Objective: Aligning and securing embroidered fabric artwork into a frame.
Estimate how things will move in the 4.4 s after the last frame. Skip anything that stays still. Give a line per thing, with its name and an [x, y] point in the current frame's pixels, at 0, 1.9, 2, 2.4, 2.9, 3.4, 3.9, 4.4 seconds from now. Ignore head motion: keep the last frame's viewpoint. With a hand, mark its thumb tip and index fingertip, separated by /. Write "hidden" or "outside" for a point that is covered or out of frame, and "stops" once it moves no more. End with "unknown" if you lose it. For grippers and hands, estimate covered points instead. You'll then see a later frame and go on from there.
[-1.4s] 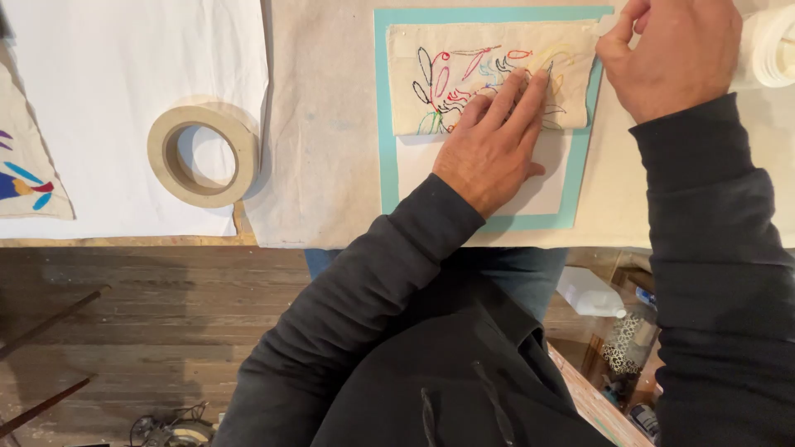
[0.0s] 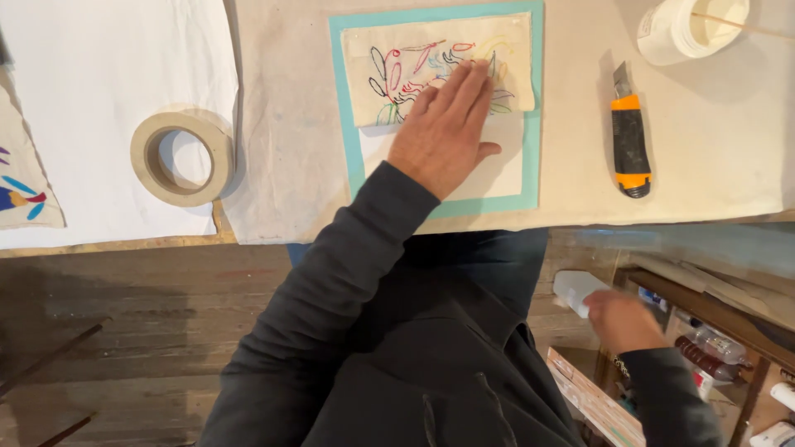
cream cloth with colorful embroidered armadillo: [437, 70] [441, 63] [449, 67] [450, 70] [442, 100] [446, 111] [443, 119] [443, 119]
left hand: [495, 151]/[484, 79] [435, 68]/outside [422, 49]/outside [396, 85]/[417, 31] [405, 158]/[417, 113] [402, 195]/[421, 151] [384, 228]/[377, 166] [353, 202]/[368, 164]
right hand: [596, 308]/[591, 305] [486, 57]/[497, 42] [488, 57]/[503, 45] [517, 101]/[529, 89] [512, 172]/[517, 167] [511, 199]/[512, 195] [608, 183]/[578, 175] [605, 187]/[579, 187]

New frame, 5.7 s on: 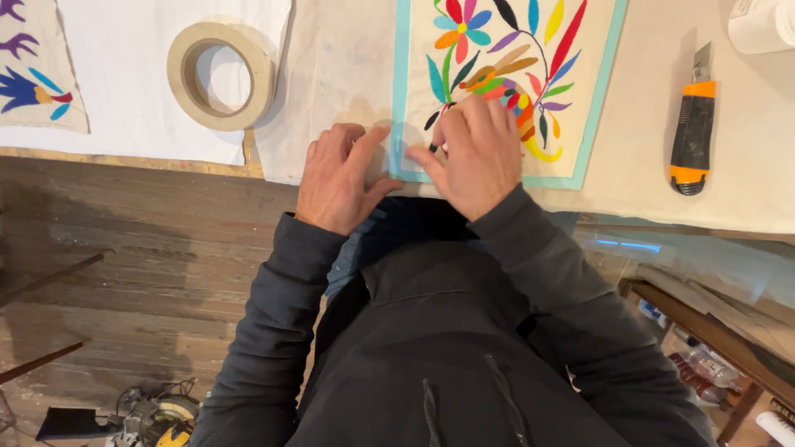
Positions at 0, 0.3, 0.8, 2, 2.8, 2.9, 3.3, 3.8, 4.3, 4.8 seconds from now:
left hand: [394, 188]/[386, 129] [393, 190]/[402, 148] [453, 201]/[456, 128] [523, 226]/[558, 160] [463, 140]/[479, 79] [441, 142]/[460, 83] [411, 165]/[413, 92] [418, 169]/[389, 64] [429, 176]/[411, 76] [474, 206]/[491, 141]
right hand: [412, 153]/[444, 145] [413, 160]/[443, 150] [547, 110]/[598, 75] [601, 99]/[605, 51] [545, 163]/[599, 90] [541, 169]/[598, 92] [539, 171]/[591, 94] [542, 175]/[602, 89] [545, 179]/[605, 87] [539, 171]/[592, 84]

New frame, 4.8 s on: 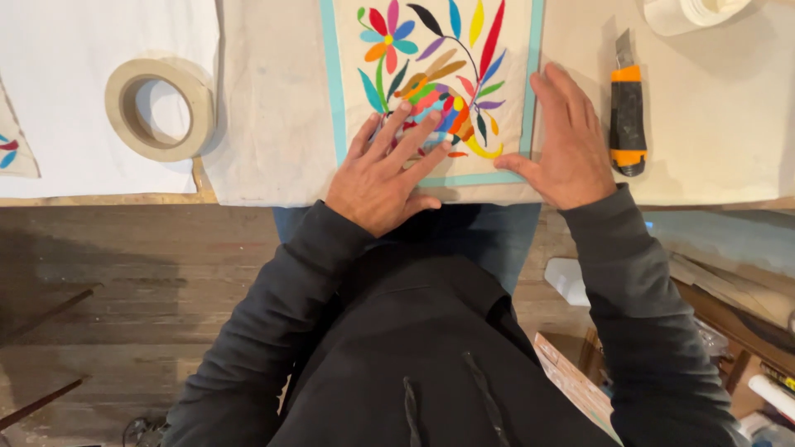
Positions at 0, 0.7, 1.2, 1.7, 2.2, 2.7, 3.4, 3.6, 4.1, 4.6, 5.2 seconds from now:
left hand: [438, 211]/[445, 147] [284, 176]/[276, 147] [303, 204]/[310, 180] [366, 217]/[376, 180] [367, 205]/[365, 168] [366, 211]/[366, 180] [380, 230]/[360, 228] [377, 225]/[358, 225] [378, 218]/[363, 206] [346, 201]/[325, 188] [331, 195]/[312, 181]
right hand: [499, 168]/[536, 81] [574, 177]/[586, 190] [503, 215]/[531, 228] [501, 213]/[525, 223] [504, 212]/[529, 221] [503, 213]/[529, 222] [502, 216]/[527, 223] [504, 215]/[528, 223] [503, 208]/[518, 207] [561, 182]/[575, 182] [647, 196]/[595, 209]

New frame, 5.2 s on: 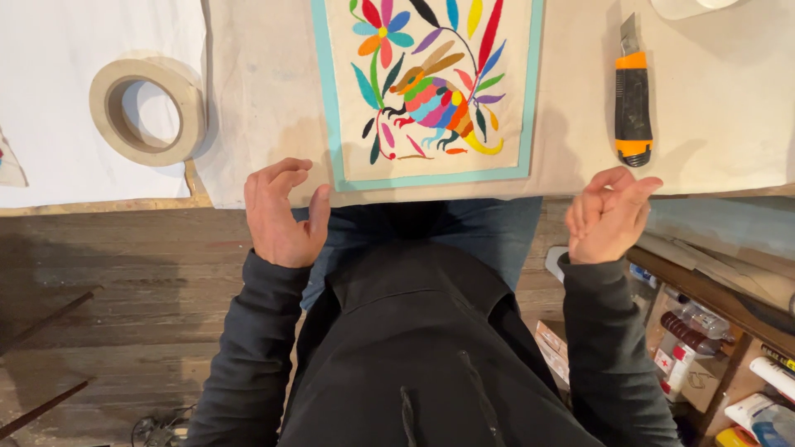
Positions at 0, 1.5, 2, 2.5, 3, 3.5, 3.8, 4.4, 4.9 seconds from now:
cream cloth with colorful embroidered armadillo: [429, 79] [429, 79] [434, 85] outside outside outside outside outside outside
turquoise-bordered mounting board: [429, 81] [429, 81] [434, 85] outside outside outside outside outside outside
left hand: [323, 187]/[302, 173] [320, 149]/[298, 118] [310, 105]/[323, 88] outside outside outside outside outside outside
right hand: [651, 181]/[597, 195] [598, 143]/[587, 129] [559, 96]/[539, 81] outside [402, 8]/outside [400, 13]/[398, 0] [397, 12]/[396, 4] [393, 15]/[398, 4] [384, 20]/[388, 13]

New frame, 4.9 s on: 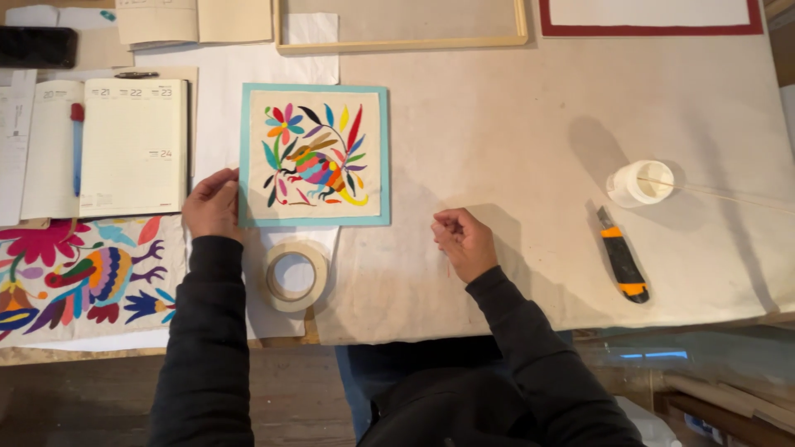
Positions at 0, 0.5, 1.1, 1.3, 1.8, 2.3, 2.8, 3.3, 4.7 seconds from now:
cream cloth with colorful embroidered armadillo: [314, 154] [309, 155] [320, 163] [308, 159] [96, 174] [55, 174] [54, 162] [54, 162] hidden
turquoise-bordered mounting board: [314, 154] [309, 155] [319, 164] [307, 159] [97, 180] [55, 179] [54, 165] [54, 165] hidden
left hand: [230, 182]/[229, 171] [308, 273]/[253, 248] [249, 222]/[234, 210] [240, 223]/[235, 204] outside outside [139, 230]/[109, 196] [180, 220]/[191, 195] [432, 167]/[441, 138]
right hand: [436, 226]/[437, 220] [445, 249]/[443, 243] [401, 217]/[397, 198] [397, 219]/[393, 194] [392, 231]/[388, 213] [394, 245]/[391, 235] [321, 239]/[319, 228] [190, 227]/[188, 226] [678, 260]/[675, 261]

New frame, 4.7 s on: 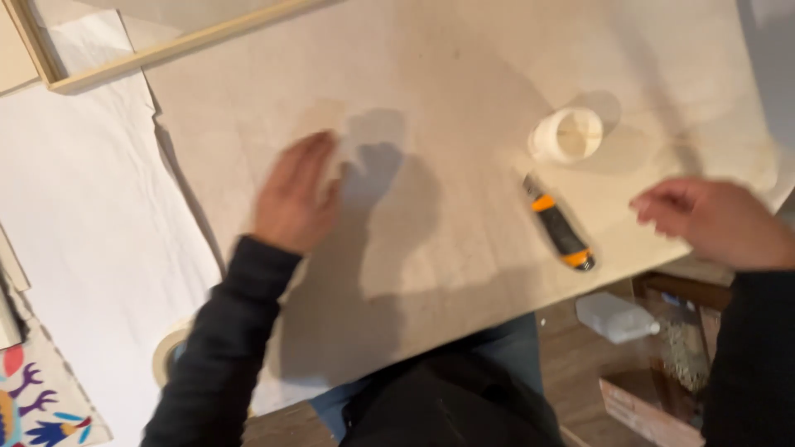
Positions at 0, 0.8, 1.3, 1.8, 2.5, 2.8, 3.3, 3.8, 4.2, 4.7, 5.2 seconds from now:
white glue jar with wooden stick: [566, 135] [566, 135] [566, 135] [482, 154] [645, 71] [645, 71] [645, 71] [645, 71] [645, 71] [645, 71] hidden
orange and black utility knife: [559, 227] [559, 227] [559, 227] [559, 227] [559, 227] [554, 223] [587, 216] [617, 209] stops
red-bordered white mounting board: outside outside outside outside outside outside outside outside outside outside [513, 47]
left hand: [333, 177]/[329, 141] [427, 130]/[399, 79] [420, 135]/[401, 86] [444, 175]/[442, 137] [540, 101]/[536, 62] [389, 122]/[382, 91] [404, 58]/[381, 25] [404, 9]/outside [406, 4]/outside [418, 2]/outside [311, 157]/[298, 130]

